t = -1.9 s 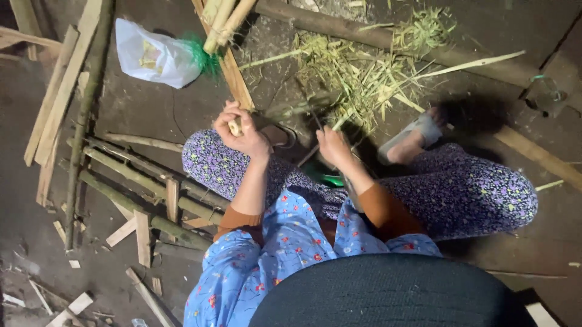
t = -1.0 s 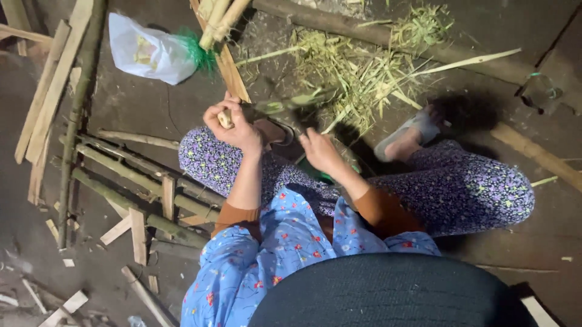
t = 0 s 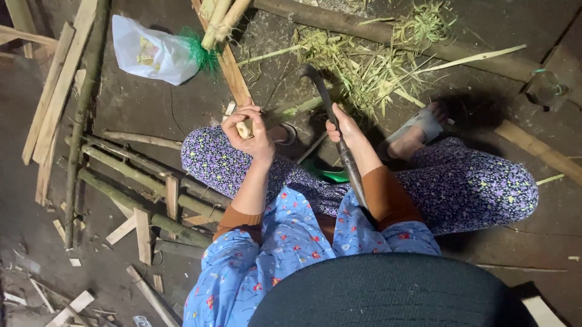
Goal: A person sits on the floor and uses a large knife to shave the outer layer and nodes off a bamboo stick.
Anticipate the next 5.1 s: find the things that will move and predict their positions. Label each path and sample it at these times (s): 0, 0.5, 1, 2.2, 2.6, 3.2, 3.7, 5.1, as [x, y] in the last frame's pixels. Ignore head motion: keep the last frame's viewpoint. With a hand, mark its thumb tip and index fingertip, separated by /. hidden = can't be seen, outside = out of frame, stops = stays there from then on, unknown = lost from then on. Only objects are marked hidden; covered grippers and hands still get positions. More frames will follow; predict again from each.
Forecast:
green bamboo stick: [291, 109] [287, 109] [283, 108] [307, 112] [309, 113] [307, 110] [312, 112] [277, 100]
large hooked knife: [338, 134] [373, 131] [334, 140] [341, 137] [342, 136] [341, 136] [341, 131] [388, 120]
left hand: [256, 115]/[244, 118] [247, 110]/[235, 114] [261, 105]/[245, 105] [299, 120]/[279, 123] [302, 122]/[281, 124] [293, 114]/[274, 118] [308, 121]/[287, 123] [241, 95]/[209, 93]
right hand: [335, 95]/[334, 124] [376, 95]/[368, 102] [318, 125]/[315, 120] [324, 121]/[333, 122] [318, 119]/[328, 121] [324, 121]/[329, 118] [328, 115]/[326, 120] [378, 111]/[400, 86]

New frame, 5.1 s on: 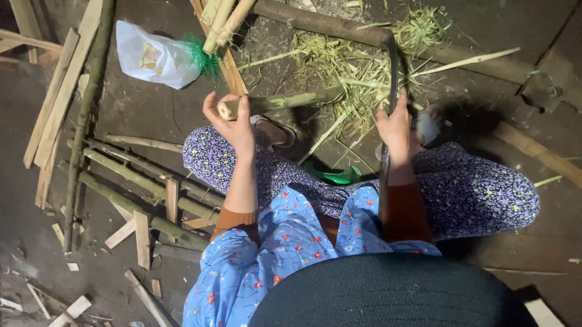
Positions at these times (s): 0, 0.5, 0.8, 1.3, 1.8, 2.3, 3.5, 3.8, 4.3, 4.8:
green bamboo stick: [280, 102] [281, 103] [282, 105] [281, 103] [280, 106] [281, 107] [305, 107] [292, 102] [293, 105] [287, 106]
large hooked knife: [389, 123] [312, 145] [328, 146] [304, 150] [333, 146] [333, 145] [366, 134] [384, 127] [316, 148] [327, 140]
left hand: [244, 96]/[214, 94] [225, 109]/[237, 111] [230, 109]/[238, 116] [223, 105]/[231, 110] [219, 104]/[224, 111] [231, 102]/[230, 112] [279, 118]/[272, 122] [257, 107]/[243, 108] [253, 107]/[250, 114] [242, 105]/[239, 114]
right hand: [380, 114]/[401, 90] [301, 140]/[306, 137] [309, 131]/[315, 133] [291, 149]/[297, 149] [318, 126]/[324, 131] [321, 136]/[323, 138] [359, 100]/[362, 97] [384, 91]/[388, 94] [299, 141]/[303, 144] [312, 129]/[315, 137]

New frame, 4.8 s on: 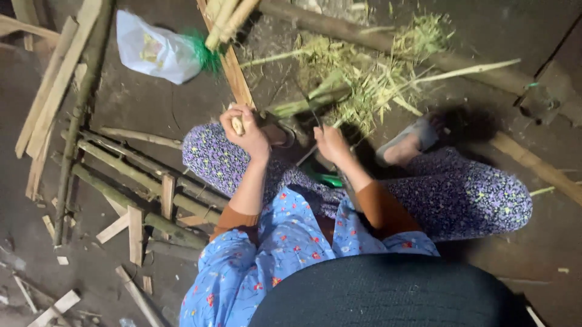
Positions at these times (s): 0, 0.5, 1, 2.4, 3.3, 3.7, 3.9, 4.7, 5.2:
green bamboo stick: [291, 108] [286, 107] [288, 102] [298, 106] [297, 104] [295, 103] [292, 99] [313, 109] [313, 108]
large hooked knife: [328, 144] [318, 150] [316, 148] [358, 141] [333, 143] [335, 144] [337, 144] [371, 142] [389, 131]
left hand: [246, 106]/[242, 116] [239, 103]/[236, 112] [240, 98]/[234, 106] [267, 101]/[253, 102] [254, 100]/[247, 109] [249, 99]/[241, 108] [247, 95]/[240, 101] [285, 115]/[272, 119] [281, 112]/[273, 118]
right hand: [314, 131]/[316, 140] [302, 145]/[310, 150] [302, 139]/[308, 144] [340, 122]/[345, 132] [319, 131]/[325, 133] [324, 134]/[327, 138] [324, 130]/[325, 138] [372, 107]/[366, 115] [387, 100]/[386, 104]

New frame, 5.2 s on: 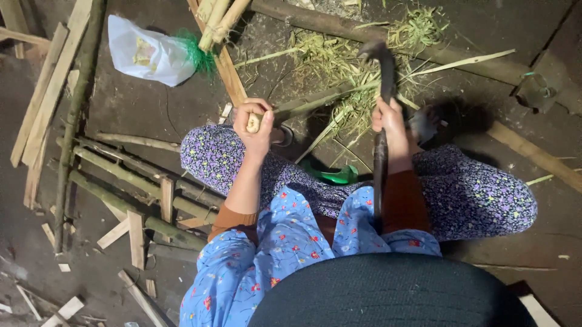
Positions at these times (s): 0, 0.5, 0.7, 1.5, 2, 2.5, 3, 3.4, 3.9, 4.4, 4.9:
green bamboo stick: [302, 105] [298, 106] [294, 105] [293, 105] [291, 104] [280, 107] [288, 113] [287, 112] [298, 115] [292, 113] [273, 122]
large hooked knife: [383, 125] [351, 133] [328, 145] [332, 143] [317, 146] [334, 141] [341, 141] [379, 136] [335, 144] [360, 140] [353, 143]
left hand: [270, 110]/[263, 117] [268, 107]/[256, 111] [261, 103]/[248, 109] [246, 98]/[248, 109] [248, 98]/[246, 110] [232, 98]/[231, 106] [250, 107]/[246, 117] [239, 106]/[236, 116] [263, 114]/[255, 121] [260, 110]/[255, 112] [211, 124]/[210, 124]
right hand: [379, 94]/[379, 98] [339, 114]/[334, 122] [313, 137]/[315, 142] [321, 128]/[325, 136] [307, 141]/[312, 140] [322, 111]/[332, 115] [333, 101]/[329, 117] [379, 94]/[380, 96] [324, 112]/[319, 102] [358, 98]/[350, 122] [346, 105]/[344, 100]

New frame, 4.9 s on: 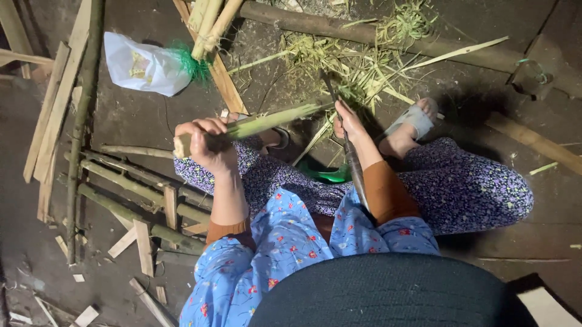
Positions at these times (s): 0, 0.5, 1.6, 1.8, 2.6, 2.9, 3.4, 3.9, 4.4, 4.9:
green bamboo stick: [258, 124] [229, 123] [253, 109] [256, 111] [258, 113] [275, 115] [273, 110] [276, 106] [270, 108] [277, 103]
large hooked knife: [347, 138] [362, 134] [288, 152] [313, 142] [322, 142] [330, 138] [375, 129] [299, 150] [321, 143] [341, 141]
left hand: [195, 130]/[196, 130] [159, 139]/[158, 136] [193, 114]/[192, 115] [193, 114]/[195, 115] [197, 107]/[201, 111] [236, 115]/[235, 116] [210, 110]/[219, 115] [213, 110]/[209, 110] [197, 115]/[213, 116] [213, 112]/[205, 106]
right hand: [337, 101]/[336, 96] [358, 94]/[354, 97] [279, 155]/[288, 156] [297, 132]/[302, 135] [307, 126]/[311, 127] [319, 98]/[320, 129] [373, 95]/[371, 93] [290, 150]/[294, 146] [311, 135]/[313, 136] [328, 118]/[333, 123]

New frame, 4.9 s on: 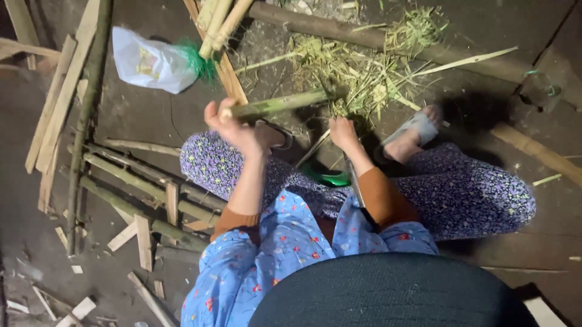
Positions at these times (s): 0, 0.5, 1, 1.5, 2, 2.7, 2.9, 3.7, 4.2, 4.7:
green bamboo stick: [282, 103] [256, 115] [229, 120] [280, 107] [273, 111] [270, 108] [269, 107] [244, 117] [191, 127] [228, 120]
large hooked knife: [343, 144] [334, 144] [370, 135] [336, 145] [316, 147] [323, 144] [340, 141] [335, 138] [362, 138] [314, 141]
left hand: [218, 110]/[210, 103] [229, 106]/[239, 109] [175, 122]/[190, 117] [261, 98]/[253, 101] [243, 106]/[240, 111] [235, 95]/[239, 102] [232, 96]/[232, 102] [202, 114]/[217, 110] [134, 136]/[152, 130] [176, 125]/[194, 119]
right hand: [330, 120]/[335, 125] [311, 113]/[325, 93] [354, 106]/[364, 95] [321, 123]/[323, 129] [302, 139]/[307, 145] [313, 136]/[317, 140] [329, 129]/[332, 133] [319, 116]/[318, 102] [335, 108]/[358, 91] [302, 135]/[308, 140]

